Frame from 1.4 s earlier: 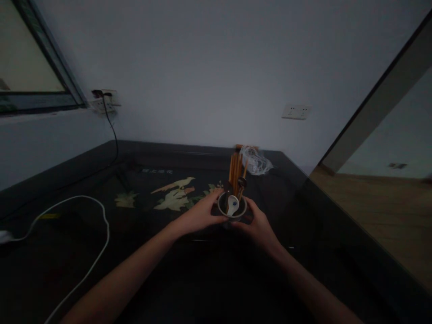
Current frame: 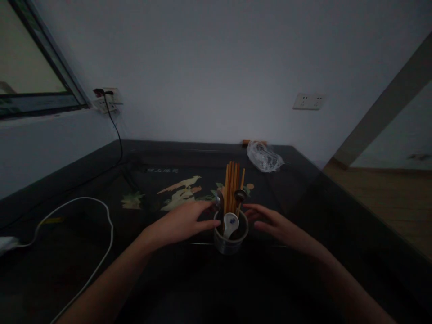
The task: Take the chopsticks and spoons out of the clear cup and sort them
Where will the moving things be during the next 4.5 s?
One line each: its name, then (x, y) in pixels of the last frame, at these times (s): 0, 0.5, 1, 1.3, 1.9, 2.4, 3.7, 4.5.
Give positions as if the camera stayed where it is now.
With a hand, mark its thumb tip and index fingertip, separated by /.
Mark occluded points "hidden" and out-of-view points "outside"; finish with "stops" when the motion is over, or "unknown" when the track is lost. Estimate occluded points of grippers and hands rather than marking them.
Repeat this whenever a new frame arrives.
bunch of wooden chopsticks and metal spoons: (232, 195) (232, 194) (234, 192) (233, 192) (232, 190) (243, 183) (242, 188) (235, 194)
left hand: (219, 222)/(221, 213) (223, 209)/(224, 210) (219, 205)/(216, 207) (223, 233)/(220, 212) (226, 245)/(222, 220) (219, 245)/(224, 203) (233, 216)/(245, 211) (230, 218)/(234, 218)
right hand: (251, 225)/(241, 206) (223, 221)/(217, 204) (220, 212)/(222, 203) (219, 208)/(221, 202) (221, 201)/(219, 197) (228, 193)/(223, 199) (246, 206)/(240, 203) (241, 209)/(232, 206)

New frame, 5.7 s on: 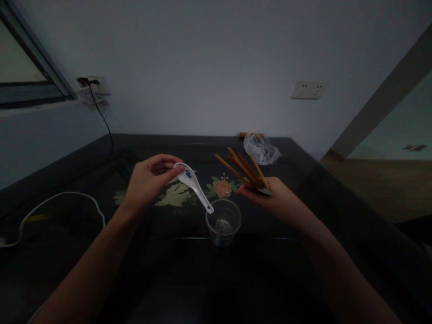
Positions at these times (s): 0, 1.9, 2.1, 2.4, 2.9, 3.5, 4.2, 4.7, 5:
bunch of wooden chopsticks and metal spoons: (246, 174) hidden (170, 212) (171, 213) (175, 212) (171, 213) stops
white ceramic spoon: (193, 184) (158, 205) (157, 205) (156, 203) (154, 207) stops
left hand: (184, 169)/(181, 164) (161, 192)/(162, 188) unknown

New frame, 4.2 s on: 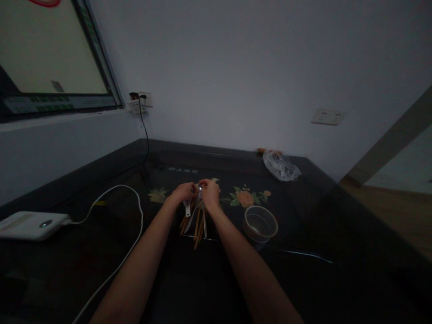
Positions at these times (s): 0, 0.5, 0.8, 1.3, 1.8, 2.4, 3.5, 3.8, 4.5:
right hand: (204, 186)/(198, 183) (201, 183)/(202, 183) (209, 189)/(206, 185) (200, 214)/(192, 202) (294, 273)/(290, 268) (276, 246)/(271, 227) (288, 280)/(285, 292) outside outside/(267, 321)

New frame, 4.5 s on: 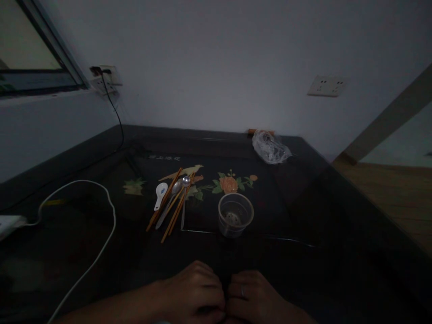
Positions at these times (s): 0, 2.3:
clear plastic cup: (235, 215) (185, 181)
left hand: (224, 315)/(218, 317) (163, 209)/(168, 194)
right hand: outside/(229, 316) (184, 197)/(195, 170)

